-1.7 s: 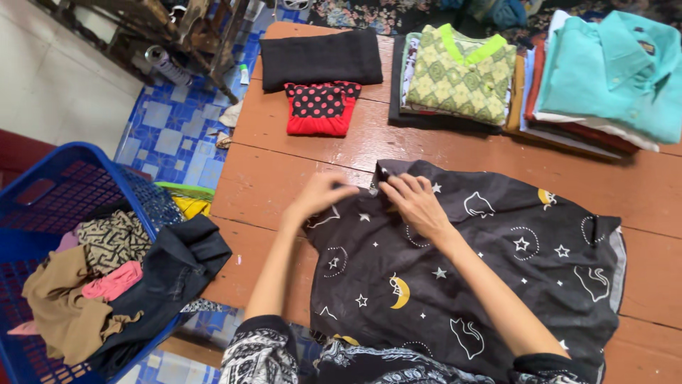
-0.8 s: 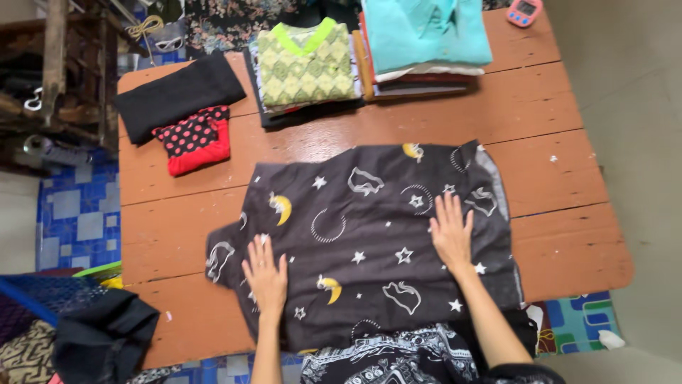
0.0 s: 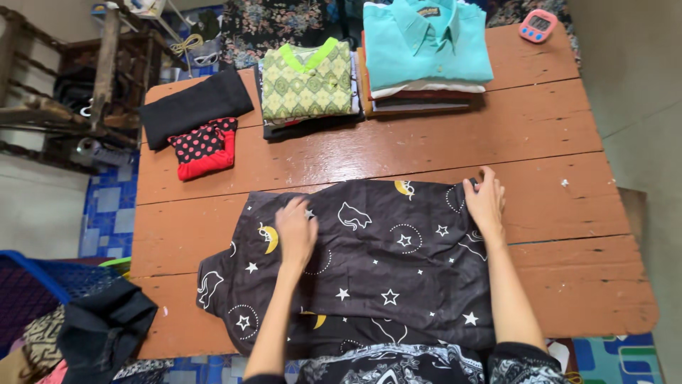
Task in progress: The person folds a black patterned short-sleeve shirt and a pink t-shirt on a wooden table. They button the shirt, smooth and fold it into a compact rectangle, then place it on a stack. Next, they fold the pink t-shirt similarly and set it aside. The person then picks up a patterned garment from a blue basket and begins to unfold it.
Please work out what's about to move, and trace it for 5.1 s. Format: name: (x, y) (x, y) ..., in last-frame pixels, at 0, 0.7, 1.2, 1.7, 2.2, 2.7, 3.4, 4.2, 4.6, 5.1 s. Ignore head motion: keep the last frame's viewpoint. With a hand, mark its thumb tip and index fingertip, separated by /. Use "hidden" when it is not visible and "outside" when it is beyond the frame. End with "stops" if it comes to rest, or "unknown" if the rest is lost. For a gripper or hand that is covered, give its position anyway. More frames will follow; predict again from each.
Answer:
black shirt with cat, moon and star print: (357, 267) (358, 264) (364, 262) (360, 260) (361, 254) (360, 230) (353, 230) (352, 228) (354, 226) (354, 233)
left hand: (313, 220)/(307, 204) (345, 202)/(343, 193) (316, 212)/(312, 195) (237, 159)/(231, 135) (297, 231)/(282, 208) (303, 209)/(282, 195) (313, 264)/(294, 242) (360, 318)/(368, 288) (346, 331)/(352, 309) (309, 333)/(314, 321)
right hand: (466, 182)/(482, 169) (481, 174)/(484, 165) (428, 200)/(430, 177) (435, 197)/(442, 173) (449, 232)/(461, 208) (417, 212)/(426, 187) (488, 287)/(507, 266) (479, 235)/(495, 215) (486, 324)/(492, 304) (514, 355)/(506, 335)

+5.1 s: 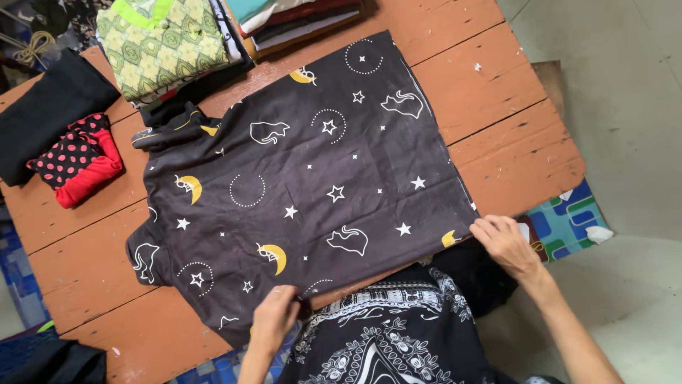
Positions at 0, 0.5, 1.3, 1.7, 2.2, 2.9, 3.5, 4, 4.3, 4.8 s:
black shirt with cat, moon and star print: (300, 190) (295, 178) (297, 177) (300, 175) (295, 174) (285, 179) (283, 179) (282, 188) (287, 180) (279, 186)
left hand: (295, 303)/(295, 290) (250, 228)/(251, 219) (343, 225)/(331, 195) (342, 221)/(333, 196) (195, 267)/(192, 260) (203, 309)/(197, 288) (194, 293)/(196, 289) (174, 305)/(165, 299) (233, 271)/(210, 254) (237, 277)/(216, 259)
right hand: (485, 239)/(473, 224) (440, 133)/(440, 129) (396, 176)/(397, 150) (402, 166)/(408, 142) (311, 300)/(293, 297) (214, 230)/(213, 224) (195, 206)/(178, 185) (342, 198)/(343, 170) (371, 190)/(378, 162) (281, 244)/(269, 237)

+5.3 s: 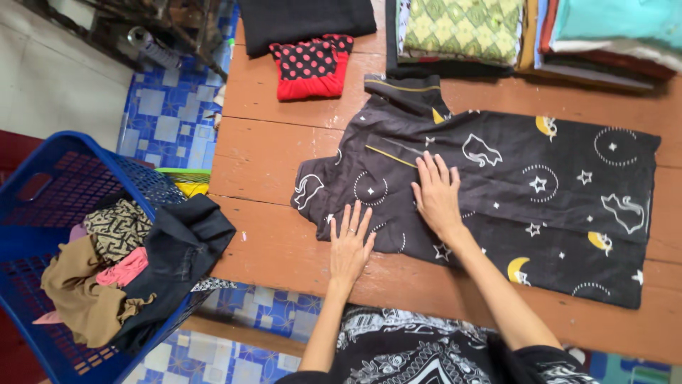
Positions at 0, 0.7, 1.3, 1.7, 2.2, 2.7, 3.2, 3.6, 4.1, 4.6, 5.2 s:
black shirt with cat, moon and star print: (477, 194) (476, 196) (474, 199) (479, 197) (481, 196) (483, 196) (486, 193) (480, 224) (482, 230) (488, 223) (488, 225)
left hand: (374, 234)/(368, 208) (372, 233)/(351, 204) (331, 215)/(328, 206) (329, 214)/(328, 210) (338, 212)/(333, 202) (364, 218)/(349, 192) (375, 214)/(363, 187) (355, 239)/(344, 222) (323, 193)/(315, 193) (379, 200)/(369, 180) (401, 200)/(399, 176)
right hand: (413, 185)/(418, 158) (373, 167)/(354, 154) (386, 169)/(378, 164) (418, 220)/(410, 212) (411, 243)/(409, 217) (463, 245)/(461, 220) (571, 256)/(595, 237) (563, 275)/(585, 256) (512, 234)/(520, 210) (558, 236)/(575, 215) (613, 232)/(637, 218)

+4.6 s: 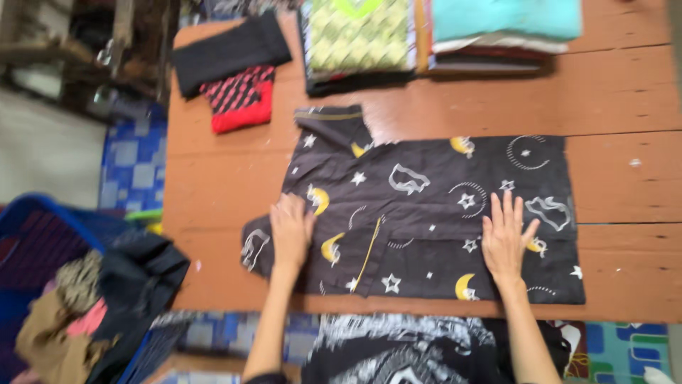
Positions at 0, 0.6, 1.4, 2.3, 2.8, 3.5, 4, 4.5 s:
black shirt with cat, moon and star print: (416, 219) (416, 220) (417, 218) (417, 242) (413, 241) (428, 250) (426, 254) (421, 259)
left hand: (313, 216)/(300, 199) (334, 212)/(327, 191) (390, 160)/(391, 144) (358, 219)/(368, 207) (357, 218)/(366, 209) (329, 199)/(338, 184) (298, 228)/(301, 218) (316, 294)/(314, 276)
right hand: (485, 218)/(495, 196) (533, 206)/(549, 188) (533, 150)/(537, 136) (570, 254)/(569, 246) (430, 231)/(438, 206) (381, 251)/(380, 222) (382, 250)/(380, 224) (391, 249)/(393, 229)

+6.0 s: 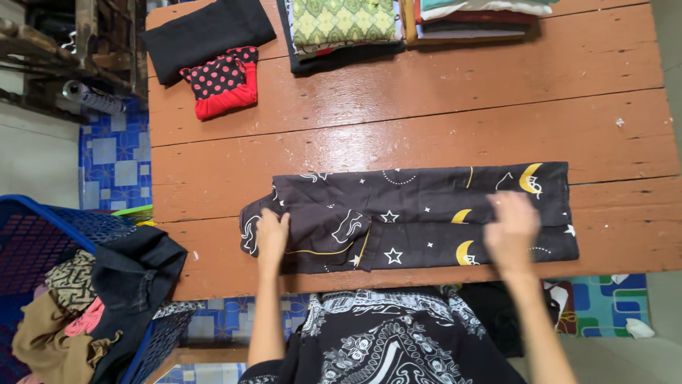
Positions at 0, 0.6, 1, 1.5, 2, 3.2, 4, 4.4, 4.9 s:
black shirt with cat, moon and star print: (413, 219) (419, 225) (417, 227) (420, 225) (419, 214) (408, 218) (363, 218) (364, 218) (369, 219)
left hand: (288, 213)/(274, 215) (286, 212)/(291, 201) (278, 202)/(287, 200) (285, 192)/(278, 190) (310, 193)/(292, 172) (381, 221)/(384, 195) (398, 210)/(385, 190) (389, 208)/(381, 201) (398, 212)/(389, 182)
right hand: (497, 224)/(493, 201) (337, 263)/(320, 250) (382, 208)/(382, 203) (383, 254)/(383, 246) (356, 242)/(353, 210) (527, 200)/(543, 191) (449, 246)/(430, 212) (450, 207)/(448, 177) (413, 213)/(416, 191)

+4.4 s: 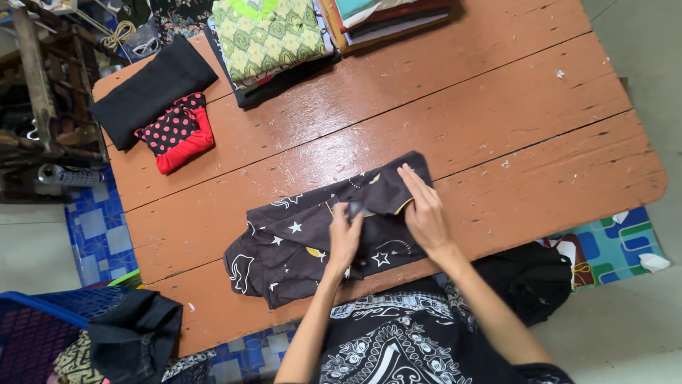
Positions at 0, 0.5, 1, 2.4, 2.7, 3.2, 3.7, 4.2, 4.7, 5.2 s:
black shirt with cat, moon and star print: (336, 231) (339, 232) (336, 235) (337, 231) (339, 233) (337, 237) (346, 229) (341, 226) (346, 222) (361, 222)
left hand: (360, 214)/(351, 210) (366, 217)/(351, 191) (355, 230)/(340, 217) (328, 187)/(323, 193) (345, 202)/(324, 196) (347, 208)/(331, 205) (367, 226)/(346, 208) (359, 230)/(340, 206) (378, 230)/(360, 202) (396, 226)/(395, 211)
right hand: (410, 199)/(399, 173) (378, 215)/(373, 194) (368, 231)/(363, 210) (375, 250)/(369, 229) (386, 244)/(379, 231) (399, 168)/(400, 163) (407, 154)/(408, 150) (415, 220)/(417, 192) (437, 208)/(442, 200) (401, 208)/(408, 185)

